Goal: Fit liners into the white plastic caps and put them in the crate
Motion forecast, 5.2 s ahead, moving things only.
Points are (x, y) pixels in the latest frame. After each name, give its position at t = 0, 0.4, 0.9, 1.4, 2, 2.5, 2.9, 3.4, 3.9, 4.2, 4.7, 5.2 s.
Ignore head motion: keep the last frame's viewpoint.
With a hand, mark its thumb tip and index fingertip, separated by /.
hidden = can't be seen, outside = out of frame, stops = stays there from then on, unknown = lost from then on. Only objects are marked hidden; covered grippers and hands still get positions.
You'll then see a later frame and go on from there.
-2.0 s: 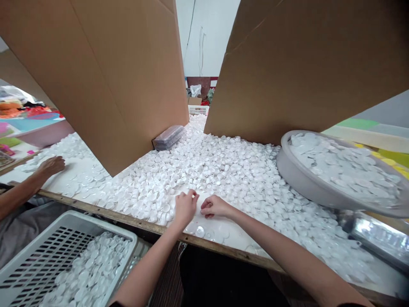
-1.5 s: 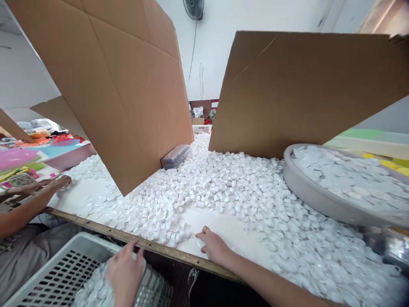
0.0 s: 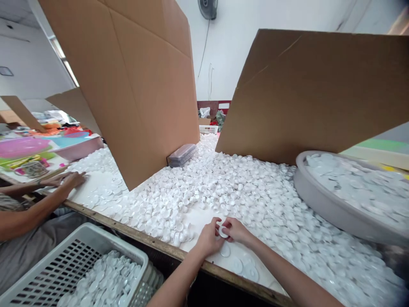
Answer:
round white liner: hidden hidden hidden hidden hidden hidden (241, 251) (248, 236) (248, 235) (231, 234) hidden hidden
left hand: (222, 240)/(221, 222) (218, 237)/(219, 222) (224, 219)/(226, 219) (229, 232)/(222, 217) (196, 221)/(198, 224) (158, 236)/(152, 232) (219, 212)/(217, 208) (235, 239)/(235, 231) (235, 242)/(234, 231) (235, 241)/(231, 227) (232, 216)/(229, 219) (232, 216)/(231, 216)

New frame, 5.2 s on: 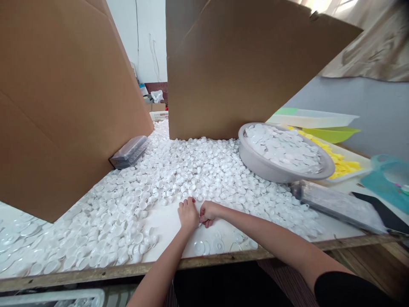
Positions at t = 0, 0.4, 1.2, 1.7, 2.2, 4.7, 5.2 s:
white plastic cap: hidden hidden (190, 200) (192, 212) (193, 221) hidden hidden
left hand: (193, 202)/(193, 202) (189, 209)/(187, 211) (194, 204)/(186, 197) (192, 216)/(193, 206) (197, 227)/(193, 214) outside (164, 210)/(169, 203)
right hand: (198, 222)/(202, 221) (192, 229)/(194, 229) (198, 251)/(193, 242) (204, 240)/(205, 240) (205, 233)/(206, 229) (214, 248)/(207, 244) (210, 249)/(200, 235)

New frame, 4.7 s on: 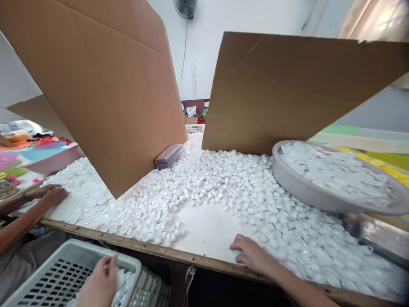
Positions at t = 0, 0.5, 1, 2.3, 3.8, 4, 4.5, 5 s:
round white liner: hidden (231, 249) (236, 246) (219, 227) hidden hidden hidden hidden
left hand: (114, 263)/(112, 266) (193, 210)/(197, 205) (211, 220)/(211, 211) (213, 214)/(216, 218) (217, 211)/(216, 214) (216, 212)/(216, 212) (216, 211)/(216, 210) (207, 217)/(211, 230)
right hand: (239, 258)/(231, 252) (234, 259)/(225, 243) (234, 250)/(232, 239) (217, 223)/(219, 223) (219, 230)/(220, 226) (221, 231)/(220, 226) (219, 228)/(220, 226) (214, 237)/(212, 228)

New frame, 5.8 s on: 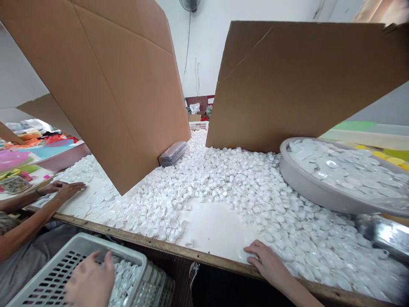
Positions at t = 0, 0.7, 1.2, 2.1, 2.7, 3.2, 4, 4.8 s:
round white liner: hidden (244, 249) (231, 221) hidden hidden hidden hidden hidden
white plastic cap: hidden (196, 204) (224, 217) (225, 222) (226, 225) hidden hidden hidden
right hand: (250, 255)/(244, 250) (244, 260)/(240, 245) (233, 221)/(231, 218) (224, 222)/(228, 223) (225, 223)/(228, 225) (254, 236)/(250, 236) (241, 228)/(238, 224) (223, 219)/(223, 219)

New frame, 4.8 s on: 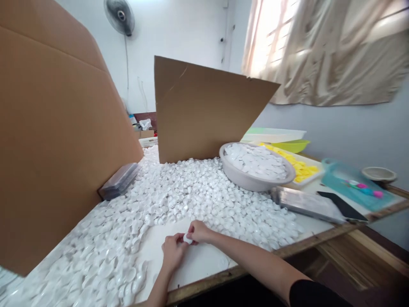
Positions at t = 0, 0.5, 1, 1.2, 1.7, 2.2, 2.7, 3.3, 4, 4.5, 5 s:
white plastic cap: (186, 240) (165, 259) (135, 288) (118, 304) hidden hidden hidden hidden hidden hidden hidden
round white liner: hidden hidden hidden hidden (223, 256) (216, 254) (189, 238) (190, 239) hidden hidden hidden
left hand: (186, 238)/(186, 237) (185, 225)/(183, 225) (185, 225)/(184, 227) (111, 284)/(109, 281) (172, 231)/(167, 220) (186, 240)/(185, 231) (188, 247)/(184, 234) (188, 246)/(185, 234) (187, 227)/(185, 223) (178, 233)/(178, 233) (91, 305)/(83, 298)
right hand: (187, 236)/(188, 237) (191, 243)/(190, 239) (189, 240)/(191, 240) (209, 246)/(208, 247) (226, 260)/(220, 254) (218, 251)/(218, 250) (191, 237)/(190, 237) (190, 241)/(190, 235) (194, 243)/(191, 239) (192, 237)/(191, 235) (231, 249)/(226, 248)

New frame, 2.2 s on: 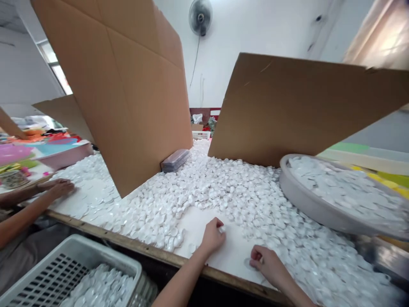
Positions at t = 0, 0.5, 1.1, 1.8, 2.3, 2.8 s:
round white liner: (251, 263) (225, 233) (225, 234) hidden hidden hidden
left hand: (221, 233)/(221, 225) (222, 240)/(220, 227) (222, 239)/(221, 227) (223, 222)/(222, 218) (216, 222)/(215, 223) (152, 235)/(148, 229)
right hand: (253, 262)/(253, 261) (227, 233)/(226, 232) (224, 236)/(225, 231) (227, 240)/(225, 235) (229, 233)/(228, 231) (270, 270)/(264, 266)

